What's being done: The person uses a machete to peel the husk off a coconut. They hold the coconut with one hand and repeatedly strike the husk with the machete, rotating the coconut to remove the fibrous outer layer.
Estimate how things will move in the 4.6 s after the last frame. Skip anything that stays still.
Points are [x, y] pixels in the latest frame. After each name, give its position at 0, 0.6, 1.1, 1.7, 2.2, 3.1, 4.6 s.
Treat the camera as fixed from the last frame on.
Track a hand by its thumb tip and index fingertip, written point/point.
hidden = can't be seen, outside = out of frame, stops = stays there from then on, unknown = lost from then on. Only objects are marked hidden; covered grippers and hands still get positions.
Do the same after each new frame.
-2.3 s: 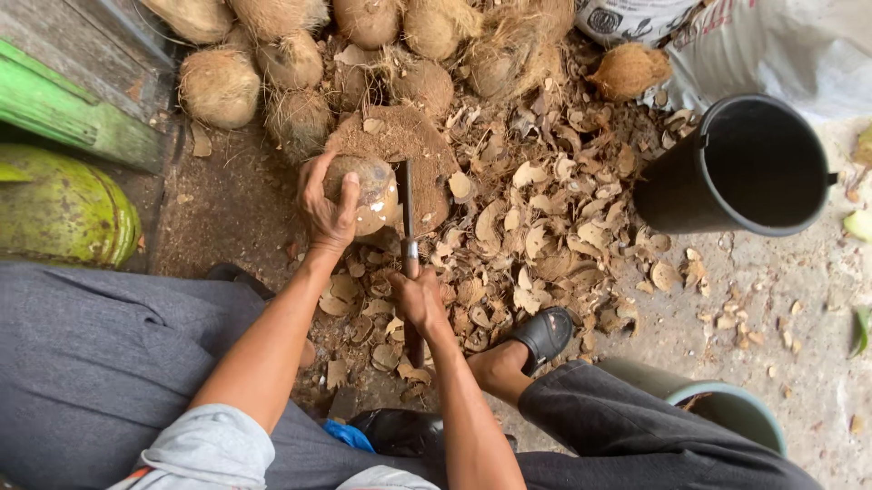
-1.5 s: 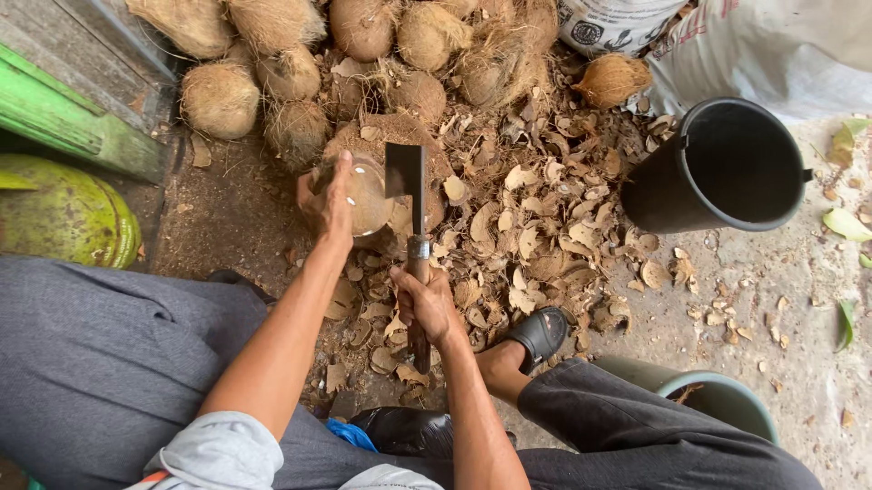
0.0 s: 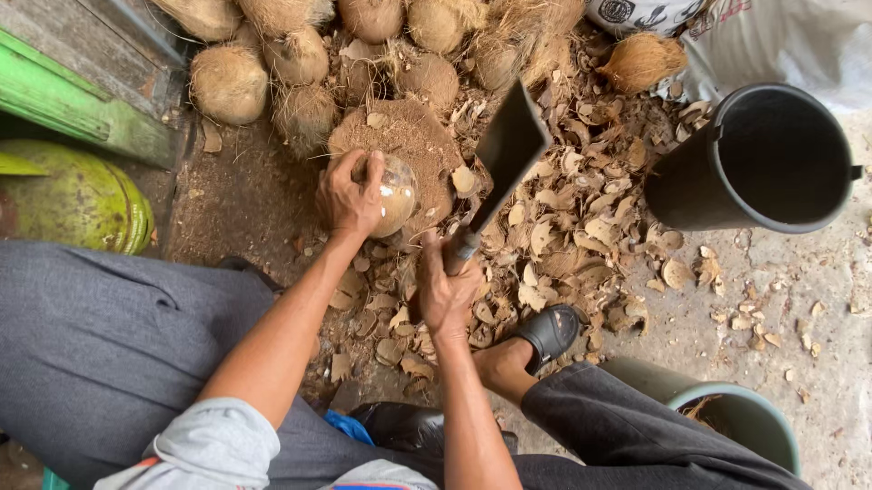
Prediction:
machete with wooden handle: [470, 231] [431, 238] [437, 252] [433, 253] [462, 216] [429, 249] [441, 240]
left hand: [375, 165]/[361, 163] [378, 165]/[365, 162] [380, 166]/[362, 161] [377, 164]/[366, 163] [377, 167]/[365, 165] [354, 157]/[352, 159] [373, 187]/[354, 168]
right hand: [420, 248]/[421, 275] [407, 253]/[418, 281] [416, 257]/[420, 283] [414, 263]/[420, 285] [421, 251]/[424, 280] [400, 272]/[405, 288] [420, 262]/[425, 280]

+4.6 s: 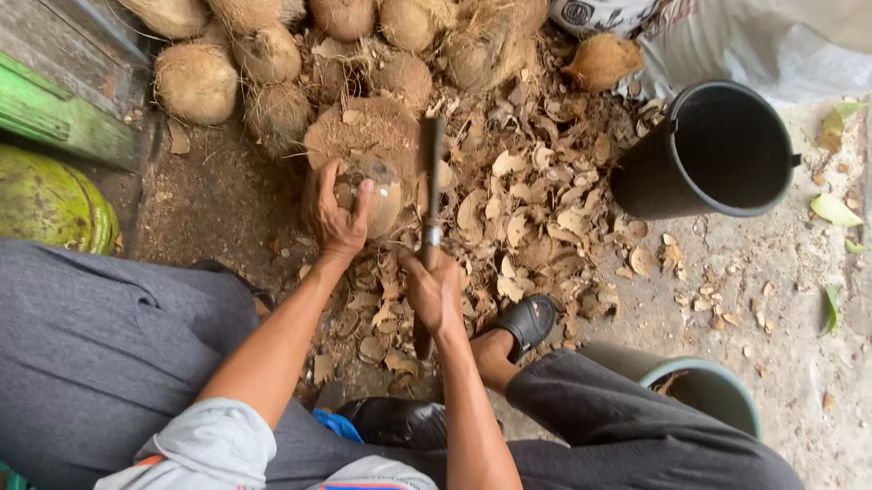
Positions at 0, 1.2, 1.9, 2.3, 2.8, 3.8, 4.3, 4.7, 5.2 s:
round brown dehusked coconut: [362, 195] [346, 189] [369, 188] [371, 187] [371, 192] [362, 200] [363, 202] [340, 199] [354, 197]
machete with wooden handle: [431, 234] [515, 244] [460, 222] [473, 221] [423, 234] [418, 247] [416, 244] [414, 250] [441, 228]
left hand: [363, 184]/[343, 166] [352, 169]/[330, 154] [373, 152]/[362, 152] [373, 154]/[363, 151] [374, 159]/[364, 154] [364, 163]/[355, 167] [369, 165]/[357, 166] [346, 165]/[344, 169] [348, 163]/[338, 174]
right hand: [410, 256]/[415, 273] [484, 249]/[481, 268] [417, 243]/[420, 258] [427, 235]/[429, 260] [415, 254]/[416, 267] [400, 261]/[410, 281] [398, 262]/[406, 284] [413, 278]/[419, 279] [409, 253]/[413, 272]

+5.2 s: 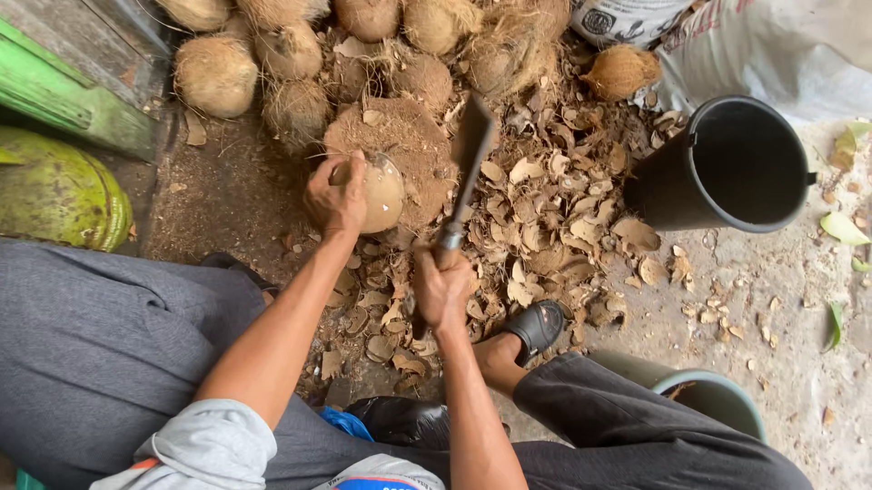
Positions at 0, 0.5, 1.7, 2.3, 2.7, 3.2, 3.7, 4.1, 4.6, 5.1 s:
round brown dehusked coconut: [365, 192] [365, 194] [363, 186] [367, 175] [366, 176] [374, 176] [380, 180] [385, 177] [380, 178] [386, 183]
machete with wooden handle: [452, 227] [456, 226] [447, 220] [415, 240] [427, 238] [439, 247] [445, 242] [448, 240] [430, 246] [440, 242]
left hand: [360, 157]/[350, 168] [361, 160]/[353, 167] [340, 151]/[343, 165] [400, 179]/[345, 137] [394, 175]/[353, 139] [400, 182]/[349, 130] [403, 163]/[374, 138] [394, 143]/[393, 150] [387, 145]/[383, 143] [413, 209]/[380, 138]
right hand: [419, 251]/[422, 270] [423, 248]/[428, 266] [413, 245]/[417, 269] [398, 266]/[404, 279] [406, 267]/[415, 274] [420, 270]/[425, 277] [424, 260]/[434, 278] [427, 259]/[431, 272] [415, 268]/[417, 277] [415, 261]/[421, 274]

